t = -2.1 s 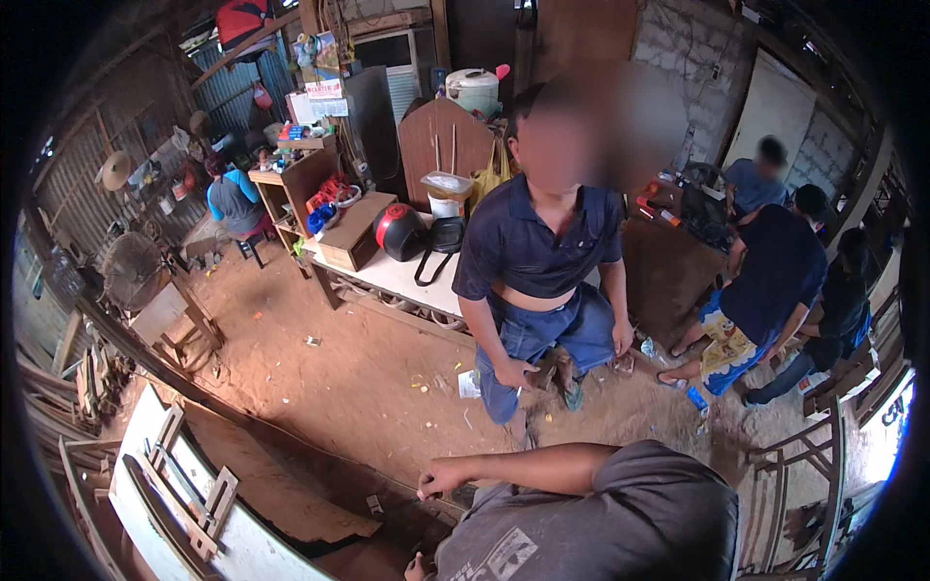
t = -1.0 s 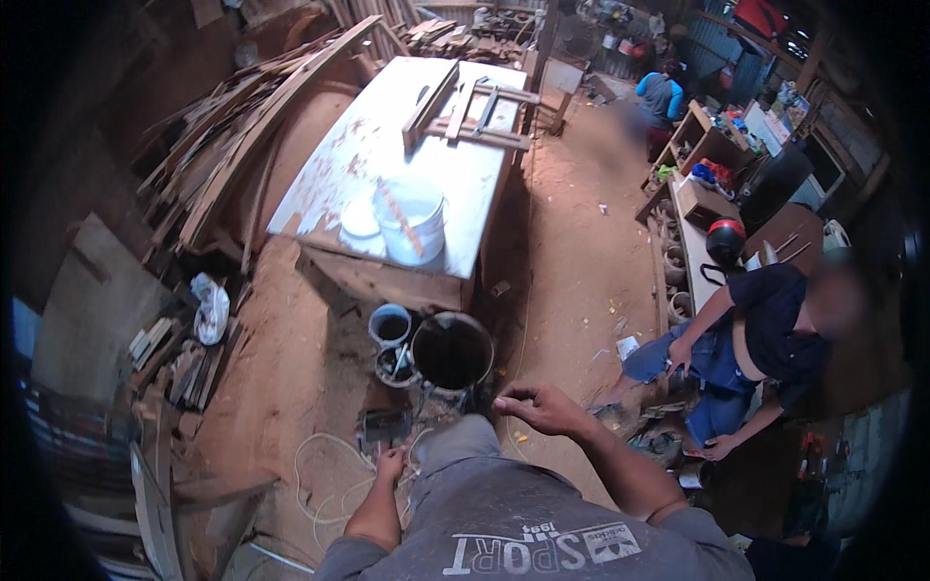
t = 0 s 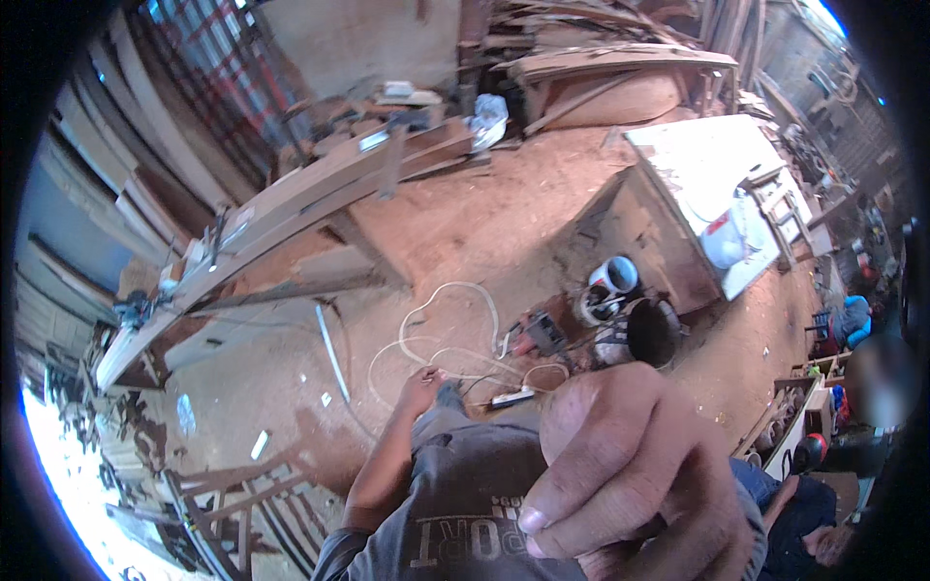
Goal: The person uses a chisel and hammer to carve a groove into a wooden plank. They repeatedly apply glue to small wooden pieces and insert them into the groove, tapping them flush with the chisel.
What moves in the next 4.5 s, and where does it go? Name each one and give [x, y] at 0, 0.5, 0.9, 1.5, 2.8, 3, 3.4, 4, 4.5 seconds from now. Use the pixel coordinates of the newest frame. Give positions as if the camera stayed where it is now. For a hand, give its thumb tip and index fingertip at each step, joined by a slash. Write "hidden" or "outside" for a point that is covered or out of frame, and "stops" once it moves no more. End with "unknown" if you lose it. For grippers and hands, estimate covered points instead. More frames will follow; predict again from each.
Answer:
wooden marking gauge block: hidden [189, 254] [189, 254] [189, 260] [281, 229] [361, 282] [429, 289] [458, 312] [415, 311]
wooden marking gauge block: hidden [169, 279] [169, 279] [169, 279] hidden hidden [412, 299] [417, 318] [387, 323]
left hand: [439, 376]/[434, 371] [360, 445]/[364, 453] [266, 311]/[266, 313] [216, 252]/[207, 255] [269, 238]/[279, 223] [353, 288]/[372, 273] [415, 297]/[424, 290] [434, 298]/[431, 317] [403, 305]/[410, 313]
right hand: outside [195, 270]/[198, 273] [345, 181]/[350, 177] [279, 195]/[280, 189] [279, 239]/[298, 227] [367, 295]/[370, 279] [438, 301]/[422, 291] [443, 310]/[453, 314] [406, 327]/[419, 322]

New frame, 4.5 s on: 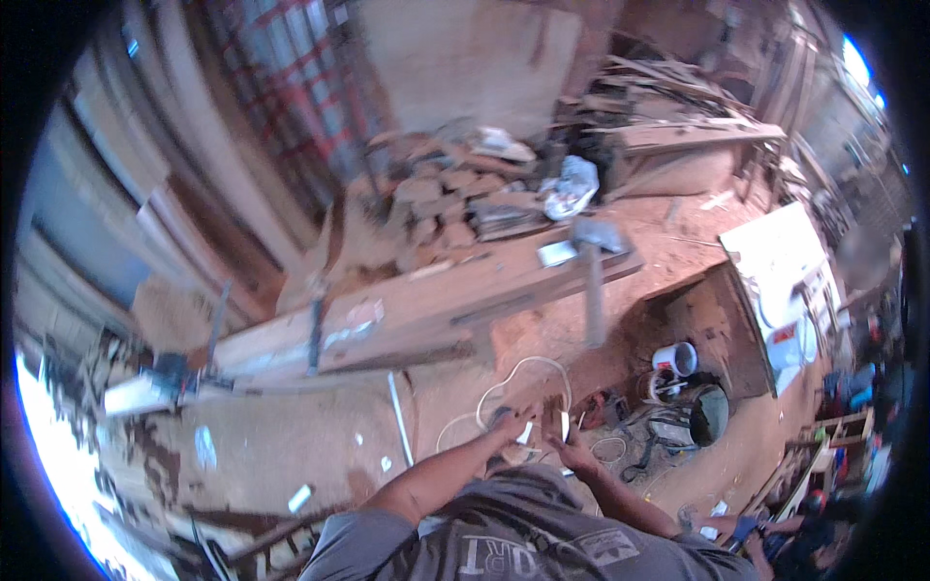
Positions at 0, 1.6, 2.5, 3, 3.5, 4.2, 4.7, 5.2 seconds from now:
claw hammer with dark grip: [317, 325] [328, 318] [236, 547] [226, 575] [220, 572] [220, 572] [220, 572] hidden
metal try square: [217, 331] [222, 336] outside outside outside outside outside hidden
left hand: [537, 411]/[534, 414] [244, 382]/[253, 389] outside outside outside outside [296, 562]/[311, 560] [290, 477]/[293, 471]
right hand: [546, 438]/[551, 428] [321, 318]/[347, 305] [243, 532]/[236, 530] [230, 564]/[229, 565] outside outside/[225, 574] [270, 475]/[279, 474] [366, 472]/[377, 472]

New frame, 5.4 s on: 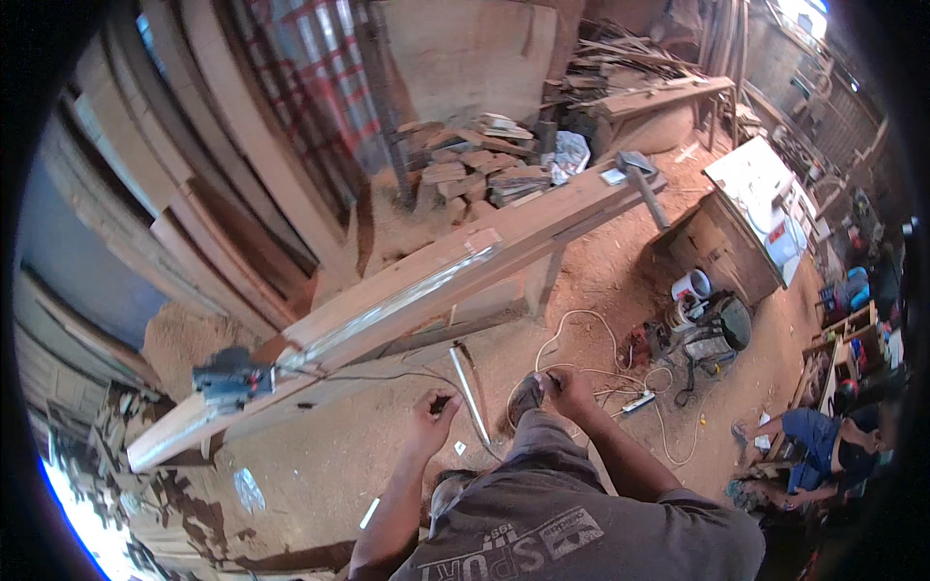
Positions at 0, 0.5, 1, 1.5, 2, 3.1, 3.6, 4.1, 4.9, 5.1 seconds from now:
hatchet with wooden handle: [639, 180] [639, 180] [639, 180] [639, 180] [634, 176] [570, 184] [640, 178] stops
small thin wooden strip: [484, 237] [484, 237] [498, 243] [509, 252] [514, 258] [510, 264] [497, 250] [494, 245] hidden hidden
left hand: [457, 399]/[454, 398] [515, 203]/[508, 200] [518, 210]/[515, 208] [523, 213]/[527, 209] [522, 215]/[526, 211] [520, 218]/[521, 215] [518, 217]/[514, 214] [512, 220]/[508, 213] [614, 173]/[610, 167] [692, 222]/[690, 217]
right hand: [542, 378]/[545, 381] [594, 357]/[593, 358] [621, 316]/[620, 319] [663, 219]/[666, 218] [636, 207]/[649, 208] [579, 216]/[588, 200] [635, 194]/[644, 193] [644, 299]/[639, 308] [715, 278]/[709, 282] [759, 273]/[753, 276]

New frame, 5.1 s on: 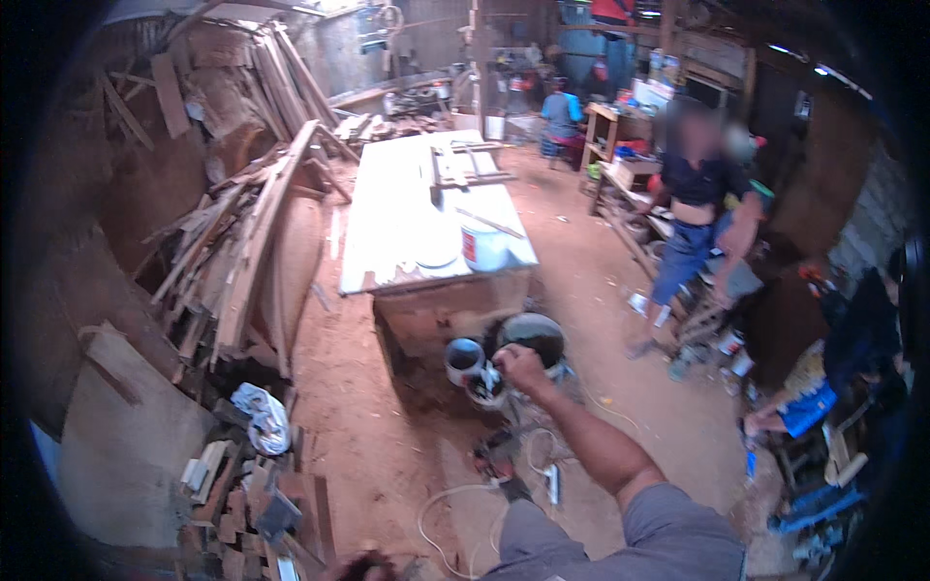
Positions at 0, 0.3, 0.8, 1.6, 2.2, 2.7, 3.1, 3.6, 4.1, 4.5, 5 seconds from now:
small thin wooden strip: hidden hidden hidden hidden [457, 492] [381, 416] [346, 535] outside outside outside outside
wooden glue spreader stick: [490, 222] [484, 207] [509, 204] [507, 207] [501, 211] [454, 305] [364, 531] outside outside outside outside
left hand: [382, 563]/[374, 546] [450, 494]/[443, 491] [450, 461]/[444, 463] [450, 470]/[444, 473] [466, 490]/[455, 491] [369, 424]/[368, 413] [330, 542]/[335, 528] outside outside outside outside
right hand: [507, 350]/[504, 355] [486, 227]/[489, 228] [496, 215]/[496, 216] [494, 223]/[496, 224] [499, 219]/[504, 224] [468, 337]/[450, 334] [420, 497]/[380, 500] [380, 562]/outside outside [374, 574]/outside [415, 580]/outside

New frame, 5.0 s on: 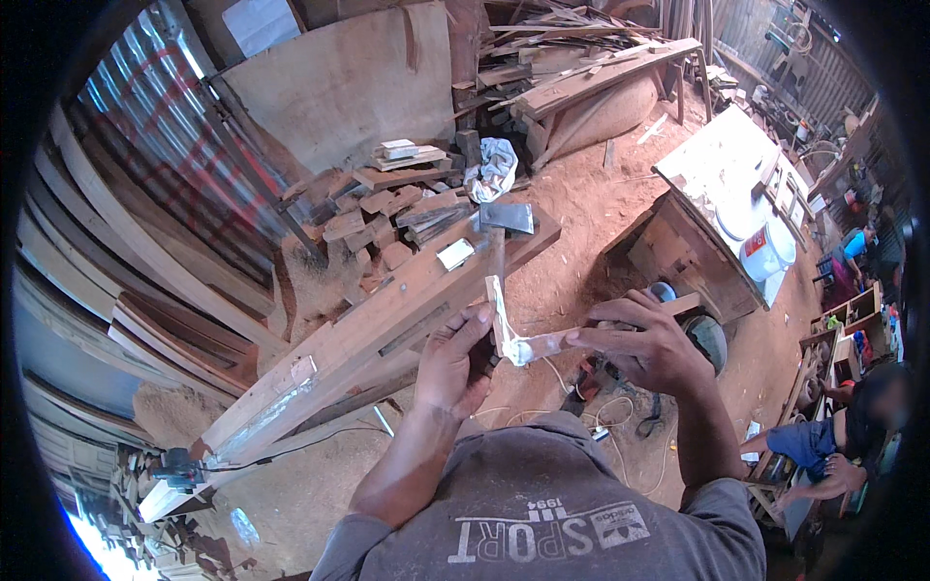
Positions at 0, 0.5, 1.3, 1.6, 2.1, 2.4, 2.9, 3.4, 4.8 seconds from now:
small thin wooden strip: [498, 315] [515, 315] [511, 329] [504, 337] [503, 338] [490, 346] [482, 343] [480, 352] [463, 337]
wooden glue spreader stick: [593, 331] [598, 311] [611, 272] [586, 307] [593, 307] [541, 369] [545, 379] [559, 351] [560, 350]
left hand: [482, 312]/[492, 307] [495, 306]/[506, 308] [505, 334]/[506, 323] [501, 352]/[499, 330] [494, 349]/[491, 330] [479, 350]/[473, 337] [474, 349]/[465, 337] [472, 356]/[458, 342] [459, 347]/[455, 338]
right hand: [605, 347]/[576, 333] [606, 331]/[588, 318] [624, 300]/[591, 284] [598, 323]/[575, 304] [600, 333]/[584, 308] [547, 389]/[532, 360] [558, 406]/[539, 367] [567, 374]/[549, 344] [582, 370]/[560, 341]

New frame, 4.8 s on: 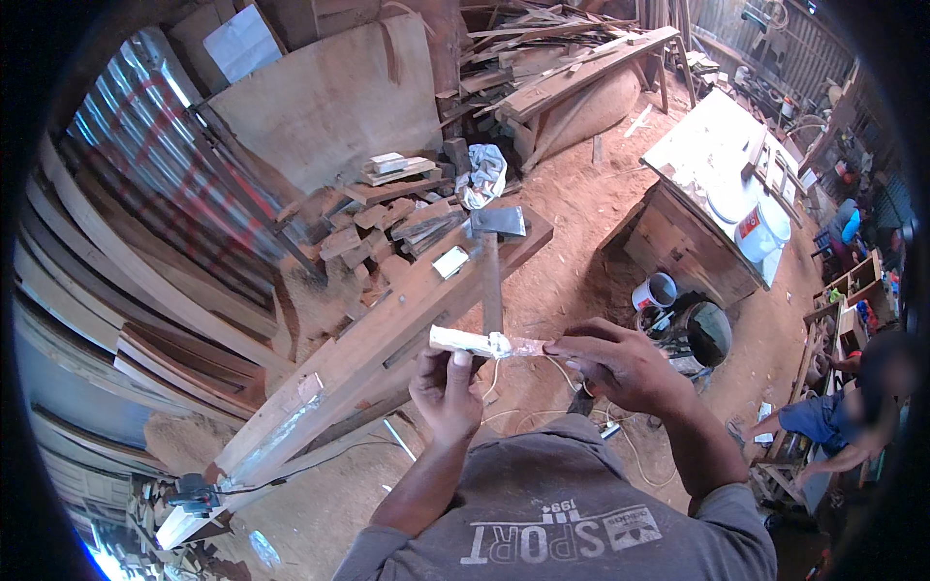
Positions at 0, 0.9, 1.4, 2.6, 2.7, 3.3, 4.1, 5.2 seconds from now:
small thin wooden strip: [464, 343] [519, 358] [504, 353] [546, 314] [554, 314] [644, 286] [445, 333] [360, 326]
wooden glue spreader stick: [559, 349] [599, 293] [579, 293] [620, 282] [626, 282] [722, 233] hidden hidden
left hand: [460, 353]/[456, 344] [509, 362]/[513, 351] [498, 371]/[492, 353] [525, 309]/[540, 312] [531, 308]/[546, 311] [634, 276]/[637, 281] [445, 338]/[430, 331] [355, 329]/[355, 322]
right hand: [583, 366]/[559, 339] [617, 322]/[579, 311] [599, 303]/[565, 296] [636, 301]/[614, 285] [640, 300]/[620, 284] [729, 246]/[723, 232] [712, 214]/[718, 208] [545, 298]/[547, 293]

